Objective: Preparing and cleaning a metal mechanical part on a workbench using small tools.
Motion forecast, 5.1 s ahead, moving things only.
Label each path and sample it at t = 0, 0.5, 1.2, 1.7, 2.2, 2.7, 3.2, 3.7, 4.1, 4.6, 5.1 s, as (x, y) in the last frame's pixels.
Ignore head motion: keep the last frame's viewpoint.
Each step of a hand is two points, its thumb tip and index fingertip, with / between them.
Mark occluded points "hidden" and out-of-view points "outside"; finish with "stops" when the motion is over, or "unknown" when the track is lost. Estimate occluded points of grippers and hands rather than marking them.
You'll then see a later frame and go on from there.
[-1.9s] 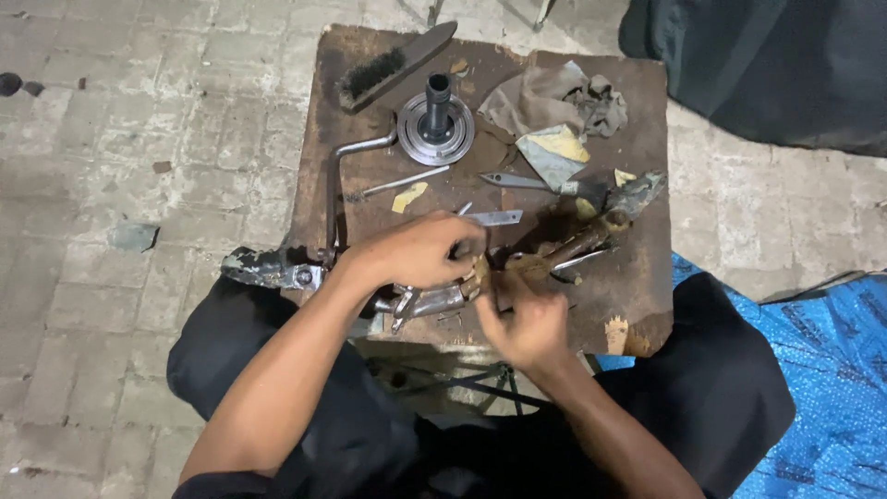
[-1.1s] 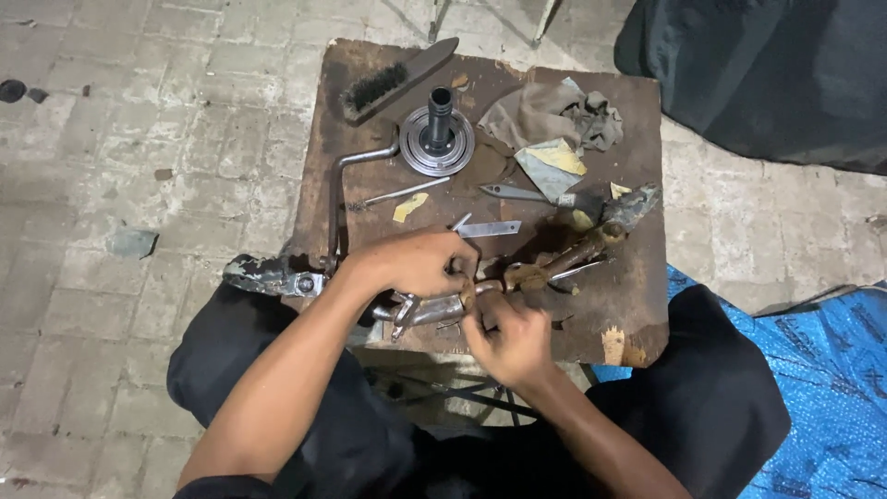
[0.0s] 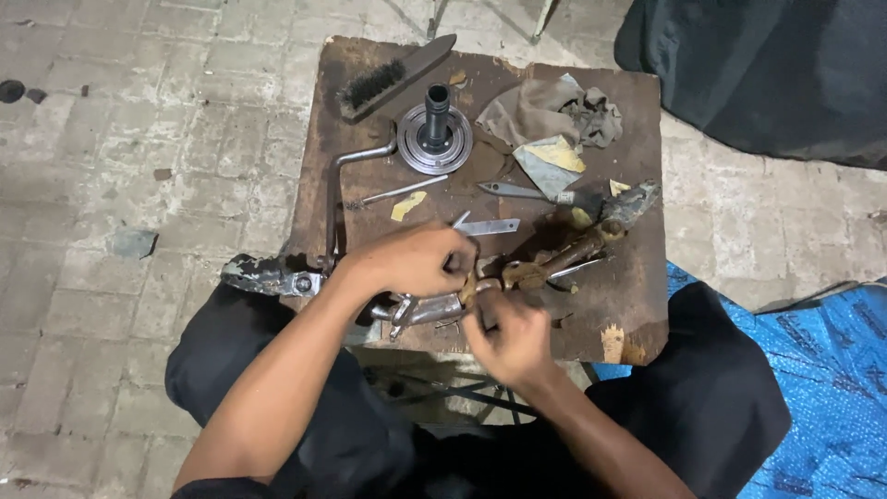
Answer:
right hand: (462, 312)/(473, 309) (473, 303)/(487, 316) (467, 310)/(475, 322) (468, 308)/(471, 311) (474, 297)/(481, 309) (477, 300)/(482, 307) (466, 310)/(474, 314) (466, 310)/(471, 313) (478, 305)/(480, 312) (472, 305)/(482, 337) (468, 308)/(481, 337)

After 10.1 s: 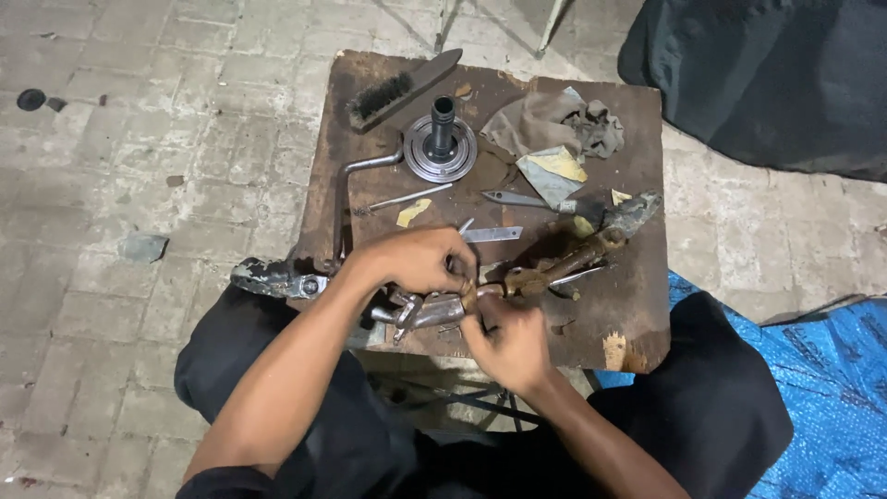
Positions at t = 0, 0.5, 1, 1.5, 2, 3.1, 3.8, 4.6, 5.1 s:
small worn sandpaper strip: (470, 295) (473, 294) (479, 295) (489, 286) (492, 284) (486, 340) (491, 302) stops
left hand: (464, 285)/(467, 288) (471, 289)/(474, 287) (475, 284)/(480, 284) (476, 275)/(489, 274) (479, 277)/(484, 278) (498, 371)/(501, 332) (485, 307)/(486, 306) (483, 295)/(488, 302) (487, 294)/(492, 298)
right hand: (471, 312)/(486, 335) (475, 305)/(489, 333) (486, 306)/(501, 337) (487, 297)/(496, 326) (498, 300)/(503, 325) (494, 286)/(489, 293) (506, 282)/(483, 286) (498, 284)/(515, 293) (506, 284)/(515, 293)

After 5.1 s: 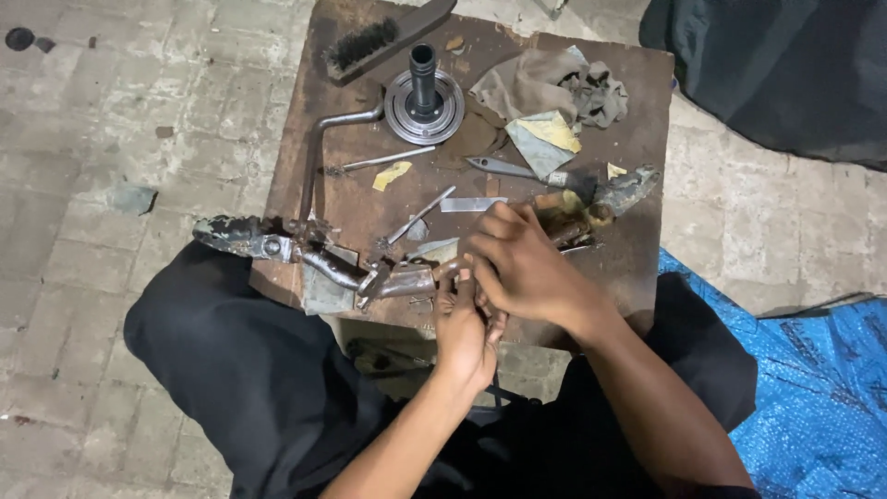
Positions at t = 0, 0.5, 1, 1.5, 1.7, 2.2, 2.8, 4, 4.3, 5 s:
small worn sandpaper strip: (464, 269) (465, 275) (462, 279) (453, 259) (454, 259) (443, 265) (439, 267) (443, 266) (449, 262) (465, 262)
left hand: (461, 267)/(466, 272) (463, 267)/(465, 272) (456, 274)/(461, 278) (455, 278)/(459, 281) (459, 281)/(458, 289) (457, 278)/(452, 298) (467, 294)/(466, 285) (454, 295)/(452, 292) (460, 292)/(459, 289) (465, 292)/(465, 286)
right hand: (476, 256)/(486, 266) (474, 265)/(476, 266) (476, 259)/(468, 263) (471, 268)/(456, 257) (469, 263)/(458, 254) (459, 270)/(449, 268) (457, 278)/(446, 276) (461, 282)/(446, 263) (464, 280)/(454, 265) (477, 281)/(474, 273)

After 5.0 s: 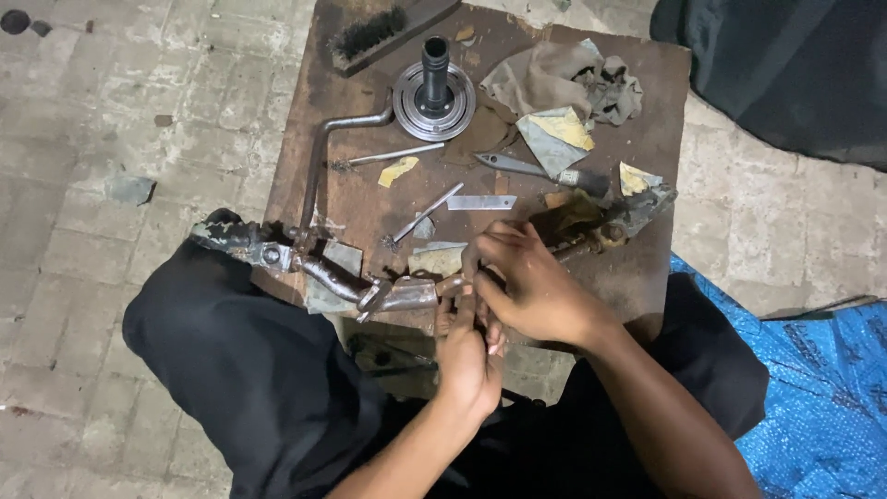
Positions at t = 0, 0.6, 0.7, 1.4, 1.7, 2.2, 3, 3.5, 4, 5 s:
small worn sandpaper strip: (470, 263) (472, 275) (474, 275) (480, 280) (480, 280) (483, 275) (480, 274) (470, 278) (460, 285) (456, 286)
right hand: (482, 285)/(480, 275) (487, 285)/(480, 285) (488, 289)/(485, 283) (490, 293)/(487, 280) (490, 297)/(486, 277) (494, 291)/(492, 273) (492, 302)/(490, 292) (483, 295)/(477, 285) (478, 298)/(470, 292) (477, 294)/(464, 285)

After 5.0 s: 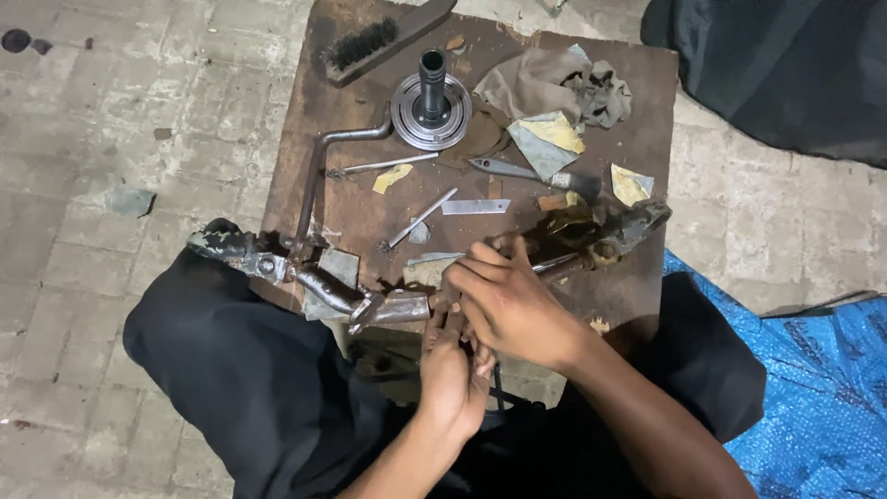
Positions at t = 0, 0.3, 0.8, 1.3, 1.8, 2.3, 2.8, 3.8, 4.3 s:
bent metal footrest bar assembly: (428, 305) (430, 306) (428, 307) (430, 307) (429, 308) (426, 303) (426, 297) (429, 277) (425, 284)
small worn sandpaper strip: (449, 290) (451, 289) (448, 296) (456, 288) (457, 294) (460, 316) (416, 312) hidden hidden
left hand: (456, 311)/(460, 306) (456, 311)/(460, 306) (456, 305)/(463, 310) (457, 312)/(465, 316) (461, 310)/(461, 307) (470, 333)/(481, 329) (425, 334)/(418, 314) (398, 247)/(388, 260) (446, 209)/(435, 217)
right hand: (470, 297)/(457, 289) (473, 299)/(458, 295) (474, 300)/(460, 302) (475, 294)/(460, 286) (482, 304)/(465, 299) (502, 283)/(500, 278) (550, 216)/(548, 198) (540, 213)/(537, 206) (512, 246)/(527, 192)

